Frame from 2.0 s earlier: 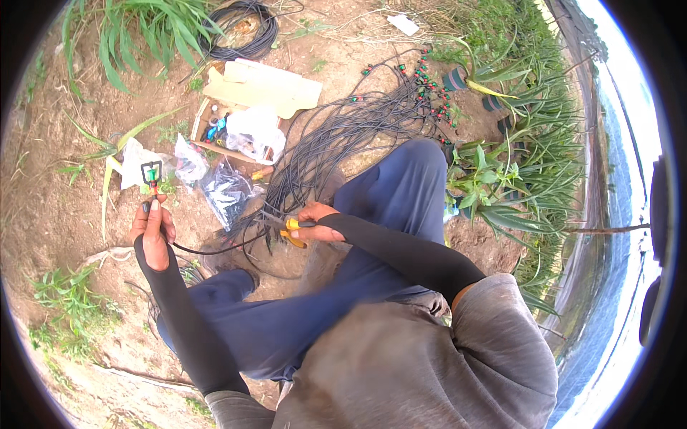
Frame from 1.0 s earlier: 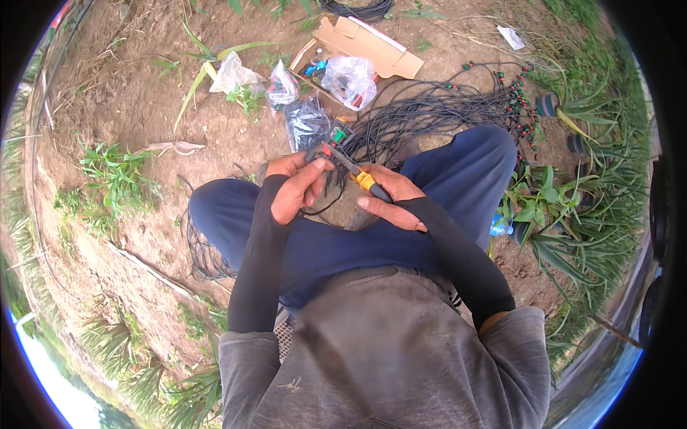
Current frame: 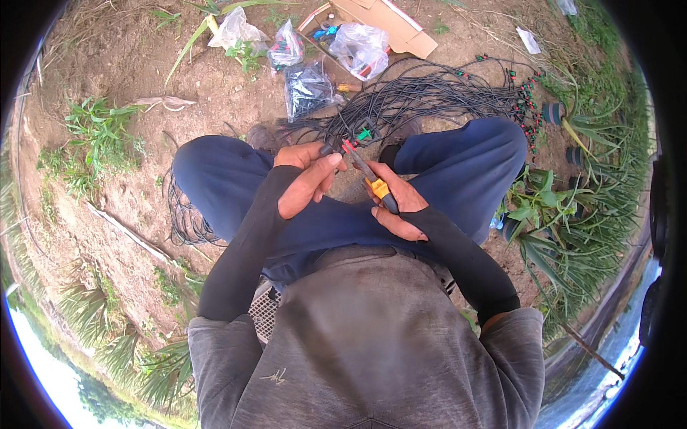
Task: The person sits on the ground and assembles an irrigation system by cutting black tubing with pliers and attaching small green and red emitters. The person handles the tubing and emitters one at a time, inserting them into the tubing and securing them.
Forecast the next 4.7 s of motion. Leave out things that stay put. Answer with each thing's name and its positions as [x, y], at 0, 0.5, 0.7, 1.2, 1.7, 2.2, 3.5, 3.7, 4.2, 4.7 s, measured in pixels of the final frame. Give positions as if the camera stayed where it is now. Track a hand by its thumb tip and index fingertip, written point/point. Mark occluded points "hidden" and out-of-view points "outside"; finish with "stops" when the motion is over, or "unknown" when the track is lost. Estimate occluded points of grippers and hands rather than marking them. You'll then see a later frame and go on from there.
yellow-handled pliers: [376, 184] [383, 191] [387, 191] [388, 183] [381, 186] [389, 187] [516, 93] [583, 121] [547, 143] [500, 142]
black tube with green and red sprinkler: [336, 150] [341, 156] [346, 156] [341, 152] [338, 151] [347, 151] [442, 106] [479, 95] [465, 99] hidden
left hand: [337, 156]/[341, 170] [344, 159]/[345, 177] [349, 160]/[349, 176] [345, 157]/[347, 169] [339, 152]/[341, 169] [350, 153]/[349, 169] [377, 145]/[386, 117] [304, 130]/[309, 123] [332, 117]/[331, 115] [349, 119]/[348, 100]
right hand: [379, 209]/[364, 164] [391, 214]/[368, 170] [396, 214]/[372, 169] [402, 204]/[375, 161] [395, 215]/[372, 170] [404, 214]/[380, 169] [494, 90]/[501, 77] [581, 105]/[585, 110] [546, 130]/[548, 136] [489, 134]/[494, 139]

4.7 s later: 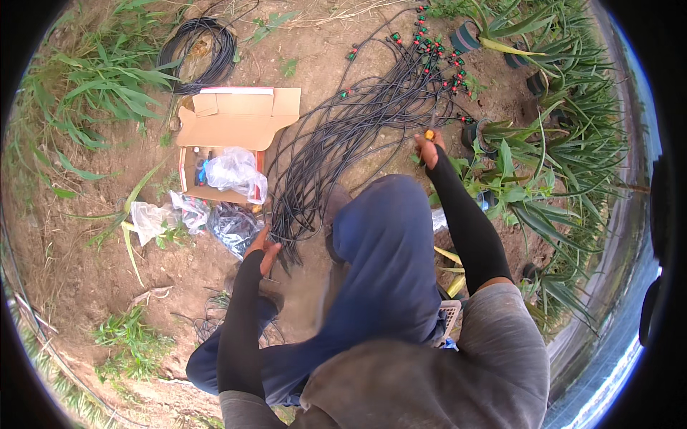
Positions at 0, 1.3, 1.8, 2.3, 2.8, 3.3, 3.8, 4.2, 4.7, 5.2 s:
plain black tube piece: hidden hidden hidden hidden hidden [281, 310] [178, 345] [165, 350] [185, 310] [183, 282]
left hand: [278, 248]/[266, 225] [154, 271]/[146, 262] [141, 276]/[137, 271] [147, 279]/[148, 277] [272, 326]/[272, 325] [290, 306]/[293, 305] [181, 340]/[183, 334] [169, 361]/[170, 356] [180, 327]/[175, 302] [155, 272]/[164, 262]
right hand: [414, 134]/[423, 131] [332, 143]/[330, 141] [296, 265]/[295, 260] [279, 260]/[278, 256] [341, 229]/[338, 224] [336, 249]/[334, 245] [262, 278]/[261, 269] [155, 320]/[152, 312] [203, 331]/[203, 329] [226, 309]/[229, 306]

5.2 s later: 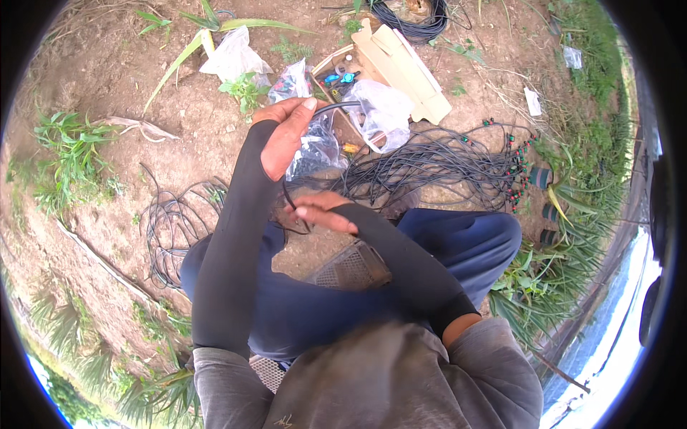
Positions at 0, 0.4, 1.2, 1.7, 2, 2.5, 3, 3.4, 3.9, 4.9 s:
plain black tube piece: [295, 145] [307, 99] [283, 88] [313, 125] [324, 214] [336, 301] [340, 310] [334, 312] [336, 319] [356, 291]
small black connector: hidden hidden hidden [377, 175] [430, 226] [417, 296] [417, 306] [409, 307] [400, 312] [402, 312]
left hand: [311, 104]/[319, 107] [305, 92]/[309, 103] [300, 89]/[306, 104] [335, 122]/[343, 125] [387, 218]/[391, 216] [392, 302]/[396, 292] [392, 309]/[397, 299] [390, 312]/[392, 303] [385, 315]/[397, 311] [385, 308]/[381, 303]
right hand: [299, 212]/[290, 209] [365, 134]/[360, 130] [364, 123]/[366, 118] [379, 176]/[381, 173] [431, 230]/[435, 227] [425, 297]/[423, 293] [422, 309]/[421, 304] [414, 310]/[413, 305] [408, 313]/[409, 315] [408, 318]/[404, 310]

